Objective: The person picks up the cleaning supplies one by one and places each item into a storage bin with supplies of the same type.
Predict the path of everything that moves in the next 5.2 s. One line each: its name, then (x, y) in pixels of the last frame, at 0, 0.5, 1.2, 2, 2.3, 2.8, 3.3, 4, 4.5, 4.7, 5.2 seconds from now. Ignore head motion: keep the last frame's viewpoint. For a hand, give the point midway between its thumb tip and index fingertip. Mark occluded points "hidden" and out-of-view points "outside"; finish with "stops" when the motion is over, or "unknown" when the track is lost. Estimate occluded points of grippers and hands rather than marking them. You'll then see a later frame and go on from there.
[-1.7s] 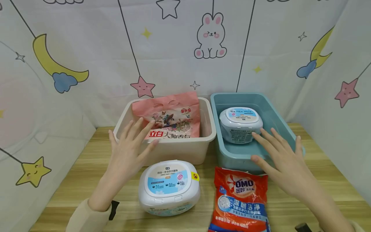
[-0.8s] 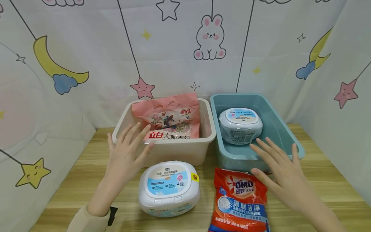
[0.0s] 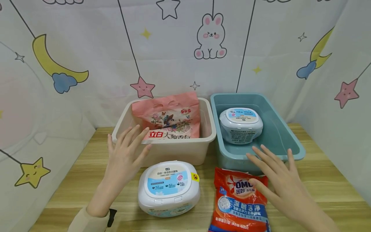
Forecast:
right hand: (243, 168) (242, 171) (243, 178) (238, 189) (237, 194) (236, 202) (235, 208) (239, 221) stops

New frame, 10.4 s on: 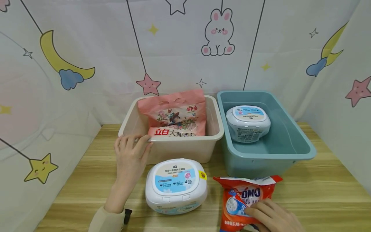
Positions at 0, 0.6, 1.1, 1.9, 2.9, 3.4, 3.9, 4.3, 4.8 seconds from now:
red OMO detergent bag: (248, 204) (248, 202) (247, 200) (248, 198) (248, 195) (247, 193) (247, 190) (247, 186) (245, 183)
right hand: (239, 220) (240, 217) (240, 217) (243, 216) (245, 215) (244, 211) (244, 210) (245, 208) (244, 205)

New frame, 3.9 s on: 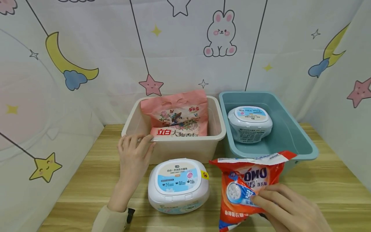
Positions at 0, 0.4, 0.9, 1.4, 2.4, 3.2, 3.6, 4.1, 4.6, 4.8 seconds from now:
red OMO detergent bag: (249, 189) (249, 186) (248, 182) (246, 178) (243, 169) (234, 157) (229, 151) (225, 142) (221, 131) (219, 127)
right hand: (247, 209) (247, 207) (246, 204) (246, 200) (248, 189) (237, 174) (234, 166) (231, 158) (225, 144) (222, 138)

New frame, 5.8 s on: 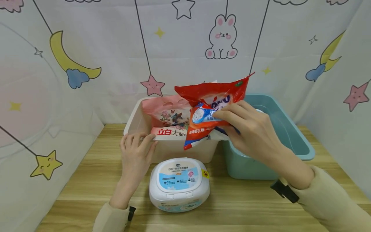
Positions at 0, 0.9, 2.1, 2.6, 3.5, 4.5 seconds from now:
red OMO detergent bag: (212, 111) (206, 103) (191, 104) (188, 107) (190, 114) (190, 121)
right hand: (214, 121) (208, 109) (190, 105) (188, 107) (188, 112) (186, 118)

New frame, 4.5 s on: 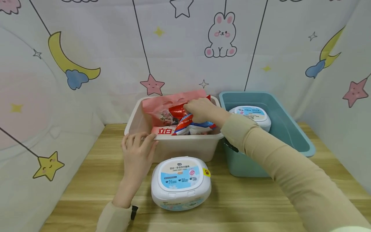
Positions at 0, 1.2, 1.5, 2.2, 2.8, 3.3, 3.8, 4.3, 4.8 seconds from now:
right hand: (186, 118) (189, 127) (190, 130) (190, 128) (195, 128) (196, 128) (199, 133) (203, 132) (211, 131)

